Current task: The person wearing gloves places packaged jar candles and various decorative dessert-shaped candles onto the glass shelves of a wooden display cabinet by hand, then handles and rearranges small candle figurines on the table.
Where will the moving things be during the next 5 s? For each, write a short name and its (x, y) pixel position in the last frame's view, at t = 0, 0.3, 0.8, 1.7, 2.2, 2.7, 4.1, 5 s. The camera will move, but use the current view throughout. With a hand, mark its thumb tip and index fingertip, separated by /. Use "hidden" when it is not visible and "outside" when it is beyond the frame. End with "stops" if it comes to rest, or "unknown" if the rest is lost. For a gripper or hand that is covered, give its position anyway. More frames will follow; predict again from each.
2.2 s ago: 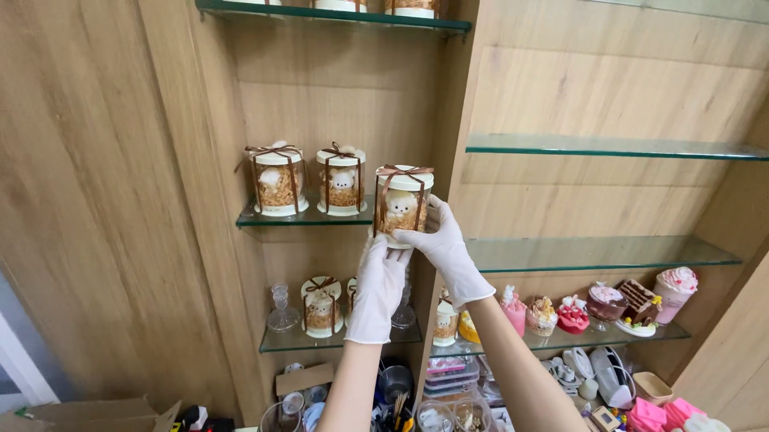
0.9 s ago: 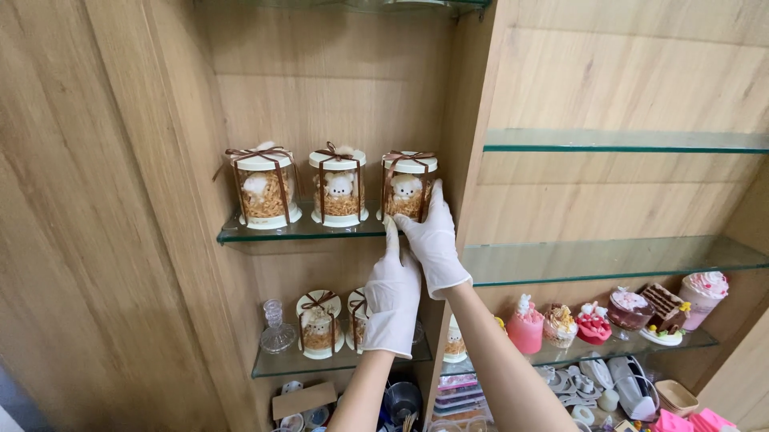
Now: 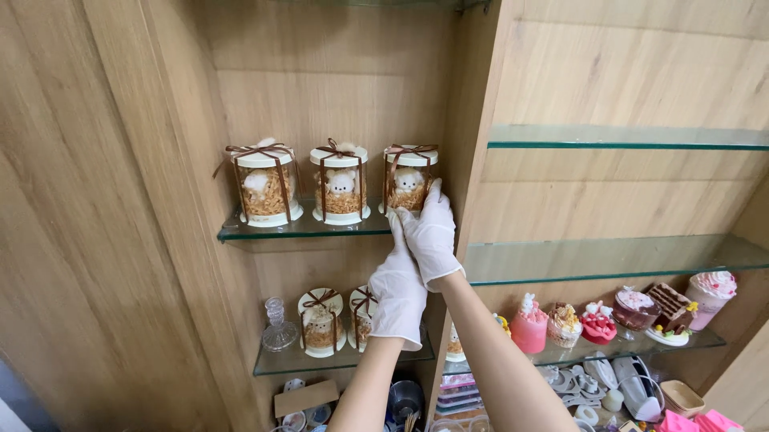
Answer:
left hand: (424, 260)/(386, 214) (421, 262)/(390, 215) (415, 263)/(390, 216) (358, 361)/(357, 350) outside outside outside outside
right hand: (400, 210)/(441, 177) (401, 211)/(440, 180) (401, 210)/(441, 179) (619, 369)/(615, 354) outside outside outside outside

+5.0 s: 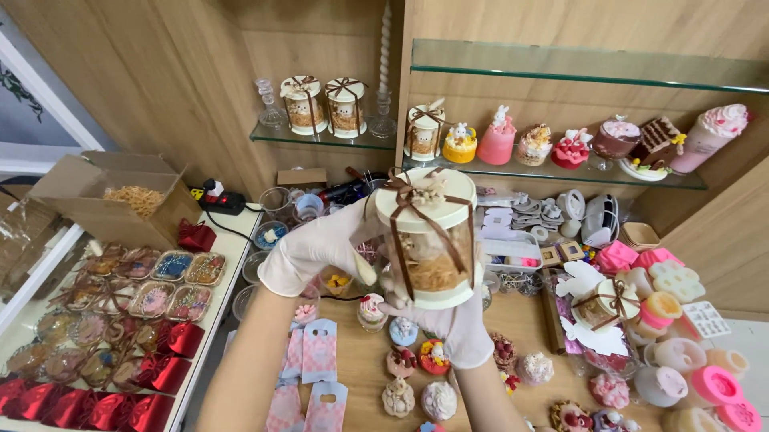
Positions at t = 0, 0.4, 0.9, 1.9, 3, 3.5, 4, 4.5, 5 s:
ribboned clear jar with white bear candle: (430, 238) (468, 217) (434, 212) (379, 262) (363, 361) (361, 355) (353, 352) (365, 349) (365, 349)
left hand: (371, 292)/(413, 187) (440, 279)/(455, 188) (425, 270)/(420, 193) (384, 303)/(362, 238) (340, 406)/(327, 362) outside/(340, 417) outside/(335, 418) (372, 396)/(366, 361) (443, 377)/(428, 353)
right hand: (473, 242)/(395, 246) (474, 252)/(428, 247) (452, 234)/(404, 249) (415, 301)/(432, 249) (346, 377)/(378, 342) (342, 369)/(373, 336) (339, 378)/(378, 335) (501, 350)/(514, 333) (468, 324)/(503, 298)

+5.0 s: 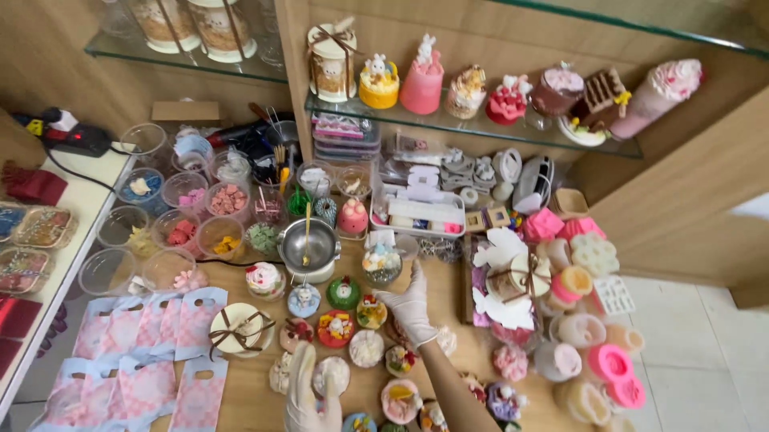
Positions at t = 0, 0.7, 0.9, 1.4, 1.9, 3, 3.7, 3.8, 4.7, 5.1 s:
glass goblet candle with blue and white topping: (382, 263) (396, 246) (415, 248) (439, 221) (462, 175) (428, 142) (413, 135) (411, 88) outside outside
left hand: (326, 368)/(308, 344) (360, 265)/(355, 238) (360, 263)/(361, 232) (427, 260)/(392, 197) (467, 203)/(456, 165) (426, 173)/(424, 135) (410, 170)/(402, 131) (400, 171)/(376, 117) (354, 177)/(328, 121) (361, 181)/(334, 126)
right hand: (378, 291)/(418, 260) (380, 262)/(410, 239) (396, 260)/(430, 236) (418, 235)/(457, 204) (453, 207)/(495, 163) (402, 183)/(445, 124) (381, 157)/(422, 112) (382, 115)/(423, 64) outside outside

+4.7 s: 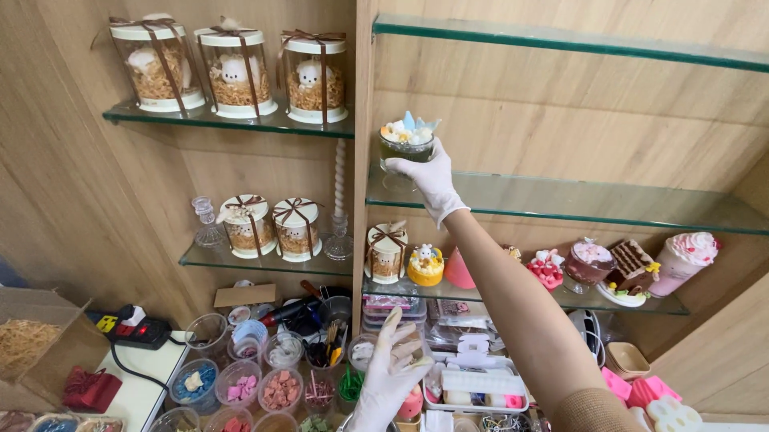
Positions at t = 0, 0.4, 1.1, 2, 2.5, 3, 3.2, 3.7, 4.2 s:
left hand: (426, 369)/(397, 313) (431, 372)/(401, 315) (425, 380)/(396, 329) outside outside outside outside outside outside
right hand: (390, 161)/(406, 137) (386, 162)/(401, 139) (409, 177)/(451, 143) outside outside outside outside outside outside

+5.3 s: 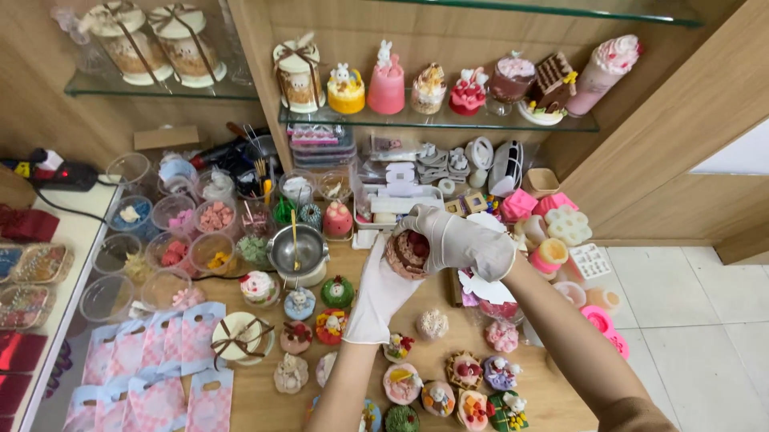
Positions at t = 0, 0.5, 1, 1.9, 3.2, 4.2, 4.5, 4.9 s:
chocolate cake candle with red berries: (408, 252) (412, 157) (388, 55) outside stops
left hand: (381, 236)/(411, 227) (364, 152)/(411, 143) (336, 43)/(385, 34) (320, 95)/(361, 95) (323, 105)/(363, 102) (354, 279)/(359, 251) (351, 347)/(348, 318) (328, 399)/(333, 379)
right hand: (425, 267)/(397, 228) (408, 187)/(429, 123) (378, 64)/(391, 30) outside outside (471, 275)/(461, 260) (493, 314)/(484, 298) (558, 344)/(550, 327)

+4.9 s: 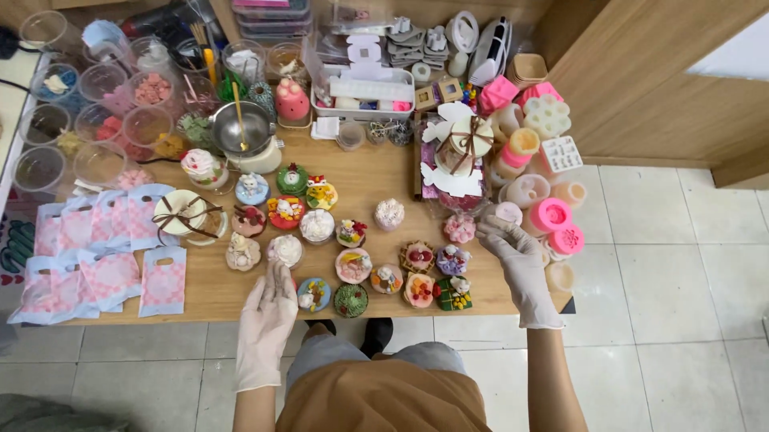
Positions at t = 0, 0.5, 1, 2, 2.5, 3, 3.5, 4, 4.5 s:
green square cake candle with white bunny: (453, 293) (453, 293) (451, 296) (477, 304) (488, 227) (456, 107) outside outside outside
left hand: (260, 280)/(267, 263) (301, 260)/(311, 246) (313, 264)/(325, 253) (361, 268)/(378, 261) (453, 209)/(481, 207) (416, 92)/(456, 85) outside outside outside
right hand: (491, 235)/(488, 220) (462, 331)/(493, 285) (434, 308)/(478, 284) (461, 313)/(508, 293) (470, 244)/(539, 205) (427, 141)/(508, 89) outside outside outside

